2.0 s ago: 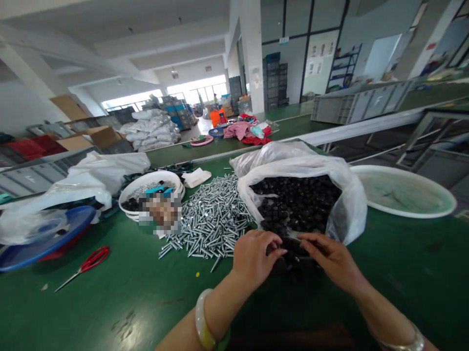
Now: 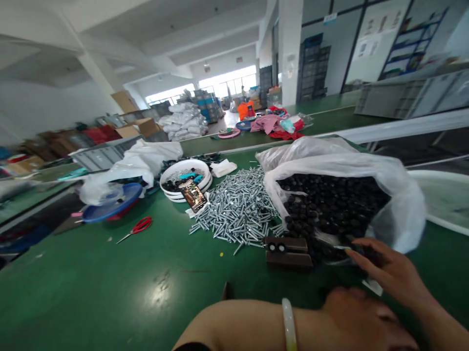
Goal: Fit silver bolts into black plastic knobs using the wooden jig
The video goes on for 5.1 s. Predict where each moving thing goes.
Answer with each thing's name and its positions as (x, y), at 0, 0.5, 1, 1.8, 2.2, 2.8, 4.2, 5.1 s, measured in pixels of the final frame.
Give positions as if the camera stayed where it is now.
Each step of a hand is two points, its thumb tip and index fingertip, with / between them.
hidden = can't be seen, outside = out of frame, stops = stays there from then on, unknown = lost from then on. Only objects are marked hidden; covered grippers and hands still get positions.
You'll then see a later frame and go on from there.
black knob with silver bolt: (352, 249) (356, 248) (322, 252) (298, 250) stops
black plastic knob: hidden hidden hidden (257, 243) (249, 241) hidden (264, 238) (320, 268)
silver bolt: hidden hidden hidden hidden hidden (265, 217) (266, 234) (321, 266)
left hand: outside (383, 321)/(354, 294) (363, 324)/(363, 312) (257, 246)/(264, 240) (252, 241)/(252, 234) (260, 243)/(269, 236) (266, 245)/(261, 228) (333, 278)/(321, 249)
right hand: (348, 253)/(352, 244) (354, 254)/(358, 246) (321, 255)/(318, 244) (301, 253)/(296, 239) (305, 236)/(298, 231) (263, 216)/(262, 218) (268, 237)/(258, 230) (332, 276)/(318, 260)

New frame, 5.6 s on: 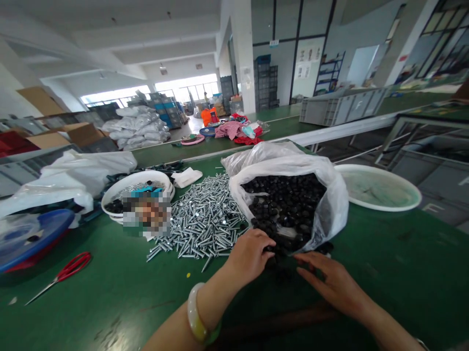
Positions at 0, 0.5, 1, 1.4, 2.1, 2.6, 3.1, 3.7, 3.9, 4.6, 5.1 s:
black plastic knob: (270, 250) hidden hidden hidden hidden (256, 250) stops
black plastic cap: hidden hidden hidden hidden (255, 237) (267, 224) (260, 212) (248, 214) (244, 214) (228, 216) (213, 259)
black plastic cap: hidden hidden hidden (340, 255) (329, 252) (304, 228) (297, 226) (293, 224) (292, 224) (287, 221) (276, 239)
left hand: (274, 253)/(278, 244) (272, 251)/(276, 245) (271, 251)/(272, 247) (271, 251)/(270, 249) (264, 239)/(262, 230) (268, 229)/(271, 223) (261, 217)/(263, 213) (279, 212)/(278, 210) (278, 213)/(278, 209) (228, 209)/(235, 213) (228, 252)/(231, 244)
right hand: (301, 270)/(293, 257) (303, 260)/(295, 251) (316, 280)/(306, 269) (328, 256)/(327, 255) (323, 252)/(318, 251) (304, 229)/(299, 227) (294, 225)/(297, 224) (293, 200)/(293, 204) (291, 203)/(292, 207) (283, 214)/(280, 208) (278, 230)/(274, 228)

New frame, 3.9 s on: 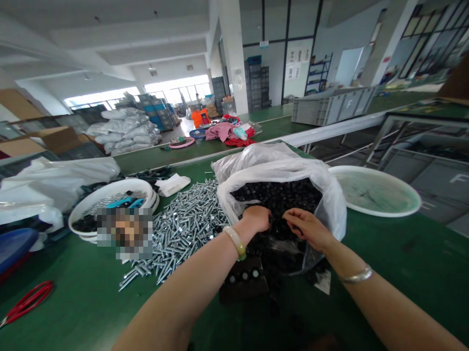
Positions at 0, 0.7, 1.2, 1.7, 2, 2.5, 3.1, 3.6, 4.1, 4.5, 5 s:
black plastic cap: (232, 230) (212, 235) (190, 296) (217, 283) (219, 286) (218, 284) (218, 284) (218, 284) (218, 284) hidden hidden
black plastic cap: (286, 240) (280, 239) (268, 265) (248, 274) (249, 275) (251, 275) (251, 275) (251, 275) (251, 275) hidden hidden
black plastic cap: hidden hidden hidden hidden hidden (182, 284) (185, 288) (196, 302) (184, 297) (223, 285) (221, 278)
black plastic cap: hidden hidden hidden hidden hidden hidden hidden hidden (242, 241) (242, 263) (236, 266)
left hand: (270, 225)/(271, 220) (212, 226)/(220, 230) (209, 286)/(213, 272) (220, 290)/(229, 276) (221, 290)/(229, 277) (182, 271)/(187, 258) (183, 280)/(195, 278) (210, 293)/(215, 284) (200, 283)/(206, 271) (232, 283)/(237, 276) (230, 273)/(234, 272)
right hand: (283, 215)/(286, 219) (274, 231)/(272, 222) (269, 254)/(265, 250) (251, 279)/(236, 266) (263, 287)/(233, 273) (286, 246)/(283, 230) (267, 266)/(268, 253) (262, 259)/(261, 257) (247, 242)/(242, 238) (241, 264)/(240, 256) (240, 272)/(238, 271)

